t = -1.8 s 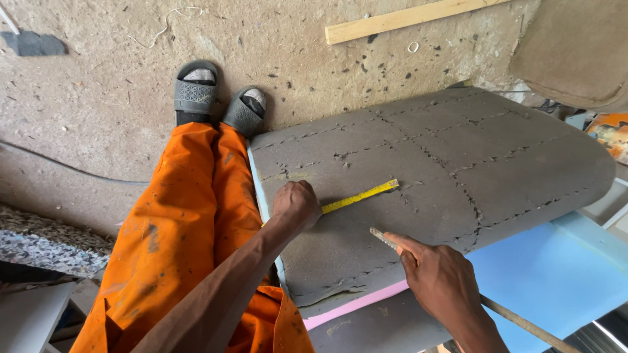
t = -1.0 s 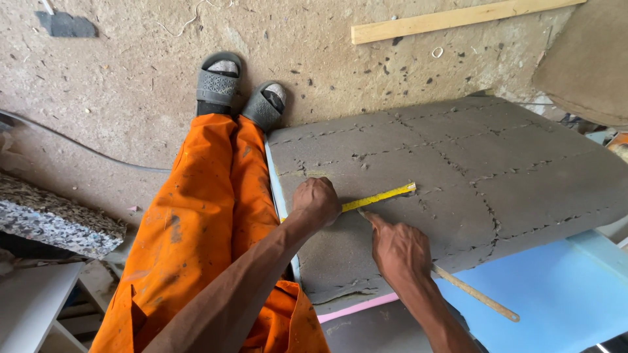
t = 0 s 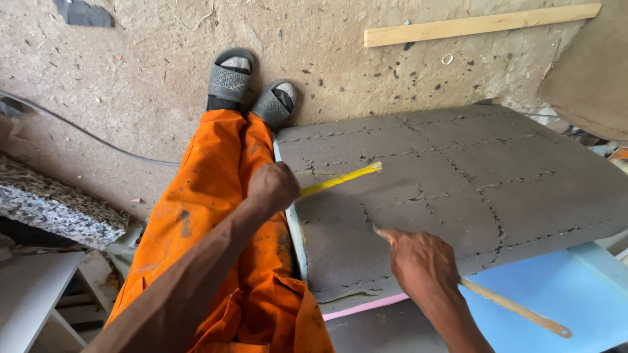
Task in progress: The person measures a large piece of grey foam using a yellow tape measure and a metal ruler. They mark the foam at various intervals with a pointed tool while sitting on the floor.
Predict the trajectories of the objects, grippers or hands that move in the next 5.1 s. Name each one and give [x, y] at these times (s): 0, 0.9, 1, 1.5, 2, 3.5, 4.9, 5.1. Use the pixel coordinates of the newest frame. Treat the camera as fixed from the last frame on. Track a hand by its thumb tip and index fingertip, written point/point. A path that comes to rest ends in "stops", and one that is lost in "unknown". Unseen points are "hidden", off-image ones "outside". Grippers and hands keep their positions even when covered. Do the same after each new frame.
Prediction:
yellow tape measure: [324, 185] [306, 214] [303, 216] [306, 216] [301, 205] [470, 187] stops
thin metal hacksaw blade: [465, 282] [475, 295] [471, 296] [462, 298] [460, 300] [543, 251] [612, 203] [614, 210]
left hand: [292, 180]/[282, 187] [263, 209]/[274, 217] [261, 211]/[271, 217] [265, 210]/[271, 218] [265, 204]/[272, 207] [449, 187]/[449, 190] [446, 184]/[444, 197] [444, 188]/[443, 198]
right hand: [400, 241]/[383, 230] [415, 250]/[402, 228] [412, 249]/[397, 228] [406, 253]/[392, 232] [418, 246]/[403, 220] [547, 248]/[538, 233] [559, 177]/[539, 179] [554, 187]/[548, 199]

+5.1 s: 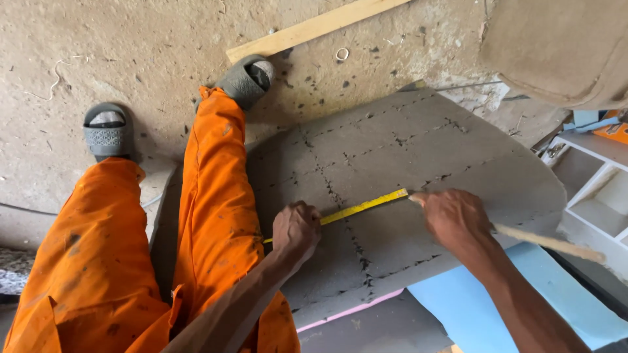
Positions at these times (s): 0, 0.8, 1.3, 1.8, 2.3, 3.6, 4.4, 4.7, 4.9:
yellow tape measure: [343, 214] [398, 188] [400, 190] [400, 192] [402, 189] [398, 150] [347, 289] [292, 327] [279, 328]
thin metal hacksaw blade: [498, 227] [566, 313] [602, 307] [566, 211] [605, 222] hidden [190, 308] [69, 295] outside
left hand: [315, 219]/[313, 231] [371, 188]/[374, 201] [375, 195]/[376, 196] [376, 198]/[377, 203] [378, 197]/[379, 206] [371, 152]/[366, 152] [374, 262]/[372, 263] [326, 308]/[321, 310] [309, 315]/[310, 321]
right hand: [429, 205]/[433, 217] [489, 268]/[464, 244] [518, 252]/[494, 224] [491, 171]/[483, 182] [515, 198]/[503, 207] unknown

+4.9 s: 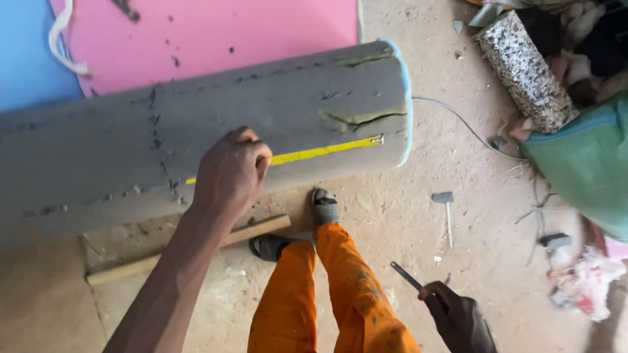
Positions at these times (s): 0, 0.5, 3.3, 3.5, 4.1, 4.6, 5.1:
yellow tape measure: [294, 157] [322, 154] [139, 183] stops
thin metal hacksaw blade: [417, 285] [429, 298] hidden [247, 340] [223, 191] [236, 218] [248, 242]
left hand: [259, 163]/[261, 176] [290, 158]/[293, 163] [103, 190]/[103, 196] [104, 189]/[103, 195] [103, 190]/[105, 193] [99, 195]/[102, 198] [99, 196]/[100, 195]
right hand: [427, 295]/[421, 301] [439, 308]/[432, 313] unknown

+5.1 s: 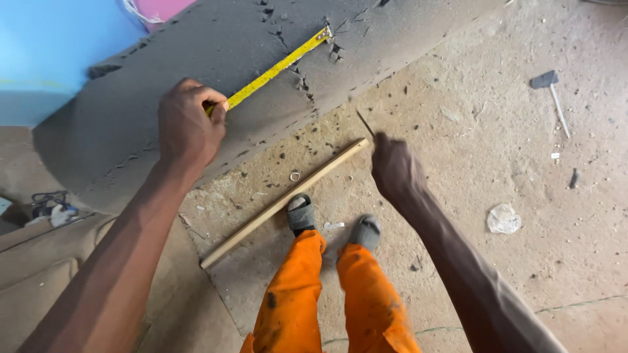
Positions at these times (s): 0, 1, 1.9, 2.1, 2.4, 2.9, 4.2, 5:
yellow tape measure: [253, 86] [314, 42] [306, 49] [297, 51] [297, 57] [304, 52] [325, 38] [324, 37]
thin metal hacksaw blade: [373, 133] [419, 158] [409, 153] [408, 156] [408, 154] [404, 128] [437, 75] [446, 13]
left hand: [219, 110]/[221, 106] [279, 58]/[281, 61] [273, 67]/[275, 69] [265, 70]/[267, 71] [264, 76]/[263, 73] [270, 70]/[271, 71] [286, 55]/[293, 56] [287, 54]/[291, 53]
right hand: [373, 143]/[372, 162] [425, 164]/[419, 165] [413, 158]/[410, 158] [415, 161]/[411, 160] [413, 158]/[410, 159] [407, 134]/[405, 134] [441, 81]/[435, 87] [450, 21]/[444, 26]

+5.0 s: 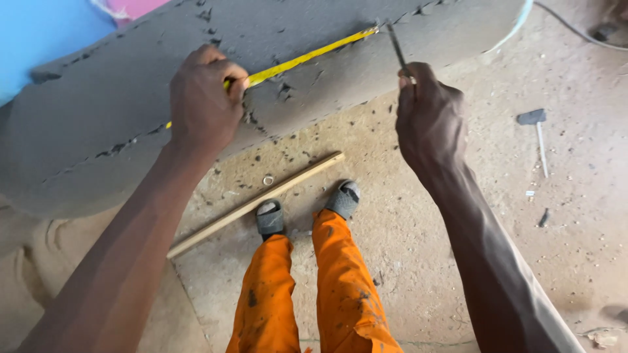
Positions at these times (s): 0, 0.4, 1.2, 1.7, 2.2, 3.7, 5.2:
yellow tape measure: [281, 68] [278, 68] [275, 69] [330, 41] [376, 18] [364, 27] [376, 25]
thin metal hacksaw blade: [404, 67] [394, 71] [395, 114] [387, 204] [403, 191] [412, 163] [471, 120]
left hand: [240, 80]/[243, 81] [241, 83]/[241, 75] [239, 85]/[240, 80] [284, 59]/[289, 55] [330, 32]/[335, 37] [324, 46]/[330, 40] [329, 45]/[333, 46]
right hand: [405, 77]/[402, 78] [403, 82]/[396, 91] [399, 131]/[391, 139] [393, 218]/[387, 221] [408, 202]/[400, 199] [417, 178]/[409, 174] [479, 110]/[464, 137]

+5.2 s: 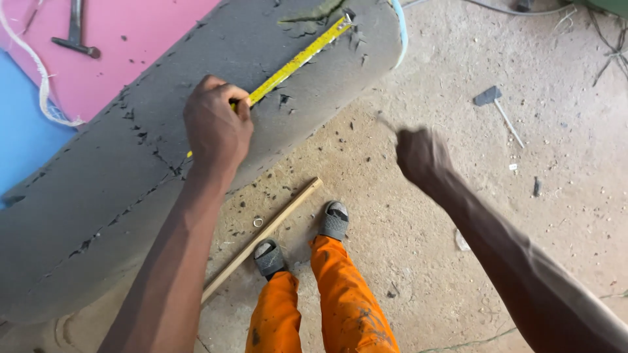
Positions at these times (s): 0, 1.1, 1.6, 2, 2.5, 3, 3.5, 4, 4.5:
yellow tape measure: [277, 78] [114, 230] [121, 210] [121, 209] [119, 209] [121, 205] [113, 207] [64, 248] [60, 250]
thin metal hacksaw blade: [394, 130] [254, 331] outside [188, 289] [159, 229] [138, 246] [148, 242] [123, 221] hidden
left hand: [242, 106]/[244, 106] [92, 249]/[92, 254] [110, 229]/[103, 234] [102, 222]/[100, 224] [96, 219]/[101, 223] [102, 216]/[105, 221] [92, 218]/[97, 223] [48, 264]/[48, 267] [54, 248]/[49, 261]
right hand: [397, 120]/[395, 147] [254, 340]/[258, 331] outside [189, 304]/[198, 296] [164, 240]/[170, 232] [144, 257]/[148, 248] [152, 254]/[164, 252] [128, 228]/[132, 224] unknown

